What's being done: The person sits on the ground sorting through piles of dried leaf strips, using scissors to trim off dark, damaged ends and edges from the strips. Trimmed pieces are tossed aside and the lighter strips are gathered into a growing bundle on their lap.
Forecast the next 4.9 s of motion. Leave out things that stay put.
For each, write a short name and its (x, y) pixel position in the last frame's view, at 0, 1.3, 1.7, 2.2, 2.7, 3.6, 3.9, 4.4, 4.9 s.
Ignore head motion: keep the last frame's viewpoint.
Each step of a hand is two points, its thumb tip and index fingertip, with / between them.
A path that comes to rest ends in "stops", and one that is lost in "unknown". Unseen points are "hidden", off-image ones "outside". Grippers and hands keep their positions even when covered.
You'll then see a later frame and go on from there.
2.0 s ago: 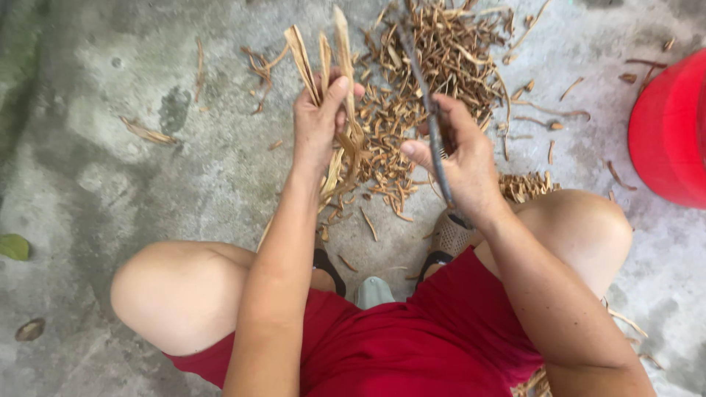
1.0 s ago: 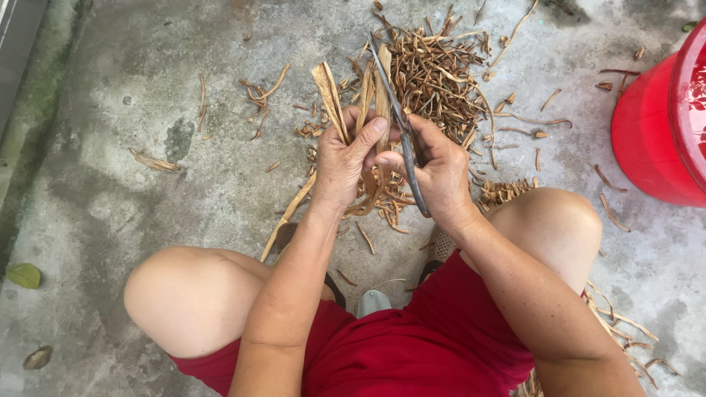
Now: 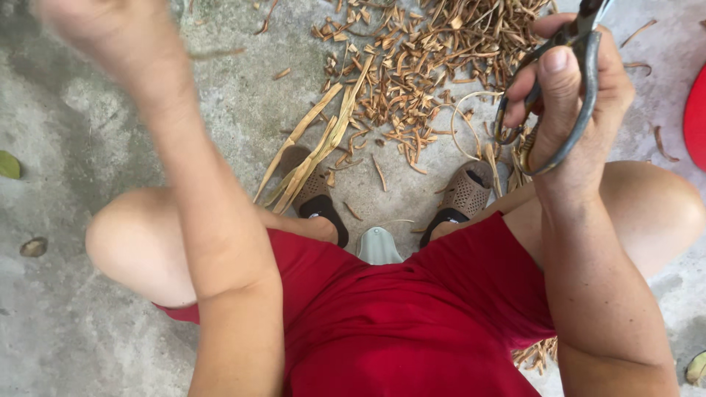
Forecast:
metal scissors: (568, 61) outside (504, 27) (532, 25) (535, 23) (591, 58) (579, 79) (548, 65) (538, 69)
small bunch of dried leaf strips: hidden outside outside outside outside hidden hidden (320, 119) (347, 59)
left hand: outside outside outside outside (492, 11)/outside unknown
right hand: (556, 49)/(536, 43) (553, 26)/(547, 0) (453, 84)/outside (473, 73)/(527, 0) (472, 65)/outside (569, 54)/(555, 44) (570, 69)/(550, 59) (517, 73)/(517, 64) (502, 83)/(513, 62)

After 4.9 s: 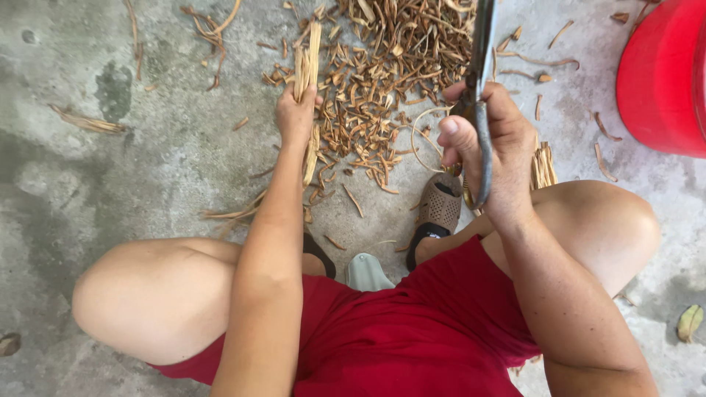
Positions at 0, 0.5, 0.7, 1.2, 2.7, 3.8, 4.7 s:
metal scissors: (472, 101) (443, 86) (443, 104) (437, 112) (427, 110) (398, 92) (466, 112)
small bunch of dried leaf strips: (300, 99) (310, 72) (309, 90) (319, 101) (272, 95) (332, 86) (168, 111)
left hand: (314, 88)/(311, 82) (334, 81)/(337, 72) (328, 107)/(330, 98) (346, 114)/(346, 93) (295, 89)/(290, 85) (367, 86)/(363, 77) (204, 82)/(207, 91)
right hand: (442, 119)/(450, 97) (410, 119)/(436, 66) (414, 136)/(427, 83) (412, 145)/(418, 115) (397, 140)/(412, 98) (370, 142)/(402, 81) (434, 119)/(436, 106)

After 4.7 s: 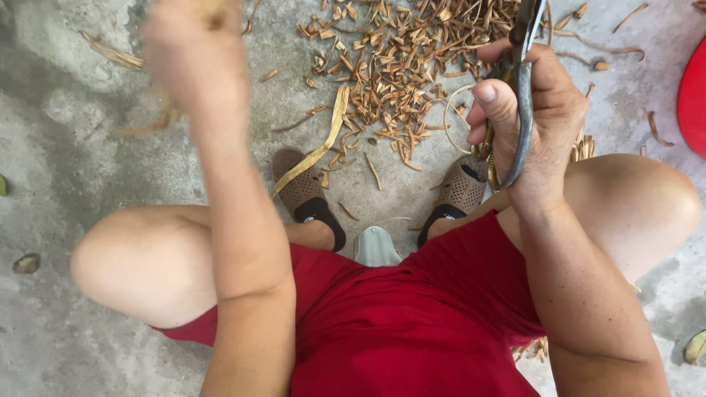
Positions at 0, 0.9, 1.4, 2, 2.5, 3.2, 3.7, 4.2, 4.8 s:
metal scissors: (518, 75) (541, 49) outside outside outside outside outside outside (552, 1)
small bunch of dried leaf strips: (193, 44) (364, 39) (488, 45) (463, 5) (437, 14) outside outside outside outside
curved yellowish leaf strip: (324, 146) outside (570, 4) (491, 35) (475, 80) hidden hidden hidden hidden
left hand: (233, 17)/(235, 27) (385, 44)/(378, 39) (491, 74)/(492, 57) (491, 32)/outside (484, 16)/(489, 1) (459, 23)/(459, 5) (448, 16)/(448, 1) (469, 17)/(466, 4) (457, 2)/outside
right hand: (481, 79)/(484, 66) (495, 65)/(517, 31) (585, 14)/outside (537, 26)/outside (509, 23)/outside (488, 30)/outside (493, 19)/outside (496, 11)/outside (487, 24)/outside

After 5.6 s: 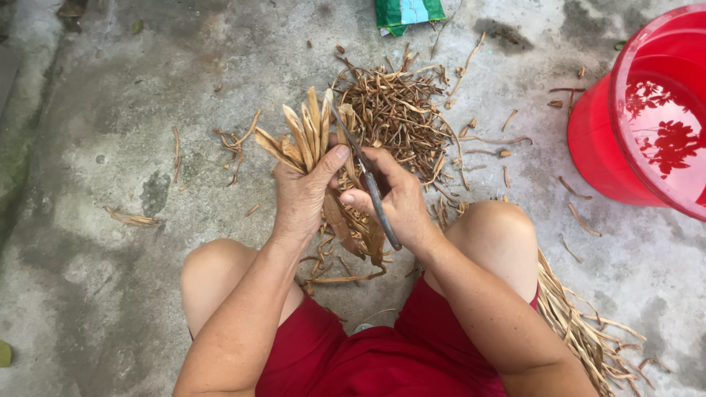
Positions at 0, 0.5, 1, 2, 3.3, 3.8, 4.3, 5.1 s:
metal scissors: (365, 171) (366, 173) (370, 163) (374, 154) (416, 215) (549, 275) (672, 331) (548, 299)
small bunch of dried leaf strips: (320, 160) (322, 159) (324, 161) (273, 146) (337, 194) hidden hidden hidden
left hand: (342, 153)/(338, 142) (342, 150)/(338, 143) (344, 154)/(340, 146) (282, 128)/(290, 127) (363, 186)/(379, 196) unknown
right hand: (342, 198)/(356, 155) (341, 193)/(351, 160) (348, 186)/(355, 161) (349, 177)/(358, 149) (378, 248)/(413, 196) unknown

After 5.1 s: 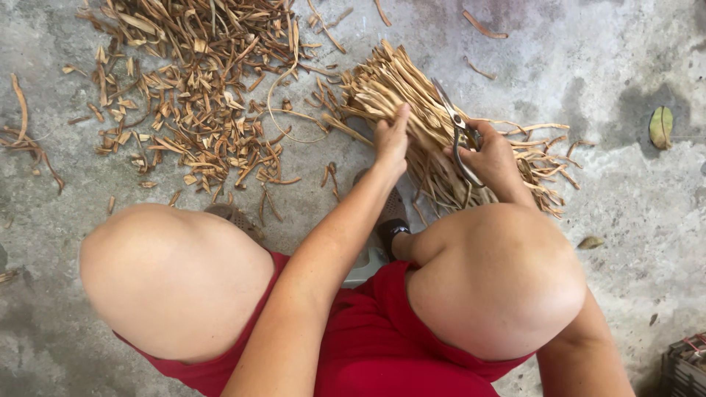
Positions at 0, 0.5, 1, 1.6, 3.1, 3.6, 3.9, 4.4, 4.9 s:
metal scissors: (459, 130) (455, 74) (444, 65) stops
large bundle of dried leaf strips: (425, 132) (425, 132) (417, 122) (410, 123) (432, 92) (214, 243) hidden (222, 284) (221, 261)
left hand: (405, 103)/(407, 121) (394, 119)/(382, 137) (391, 127)/(356, 131) (403, 116)/(387, 116) (435, 103)/(431, 65) unknown
right hand: (450, 150)/(468, 125) (452, 86)/(462, 62) (412, 85)/(416, 72) (412, 91)/(403, 99) (426, 126)/(437, 71) unknown

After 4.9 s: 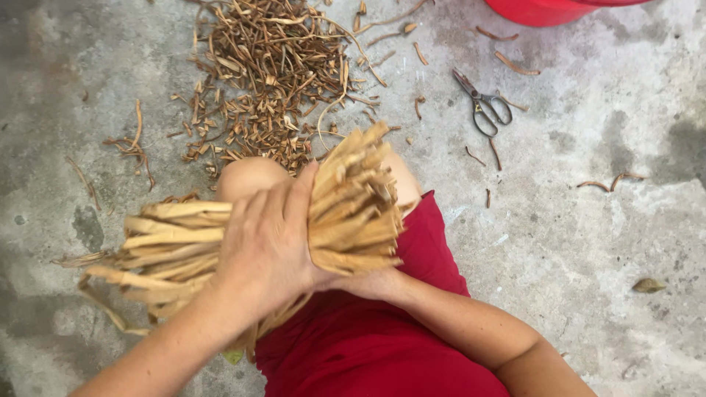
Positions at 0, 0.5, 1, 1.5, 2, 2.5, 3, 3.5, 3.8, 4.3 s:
large bundle of dried leaf strips: (265, 237) (247, 265) (239, 227) (242, 212) (236, 218) (227, 235) (248, 241) (243, 246) (236, 245) (235, 246)
thin curled pale strip: (321, 119) (321, 119) (321, 119) (321, 119) (349, 107) (465, 110) (413, 266) (407, 268) (392, 267) (363, 283)
left hand: (352, 270)/(307, 159) (327, 247)/(303, 185) (314, 232)/(283, 181) (318, 219)/(288, 168) (310, 218)/(286, 167) (307, 239)/(288, 165) (336, 233)/(307, 157) (341, 250)/(290, 159) (340, 241)/(290, 156) (323, 221)/(285, 153)
right hand: (312, 279)/(307, 237) (330, 302)/(312, 273) (346, 132)/(348, 114) (326, 134)/(326, 110) (345, 121)/(348, 110) (480, 161)/(473, 151) (361, 262)/(351, 254) (328, 221)/(308, 212) (352, 203)/(319, 168) (321, 192)/(279, 146)

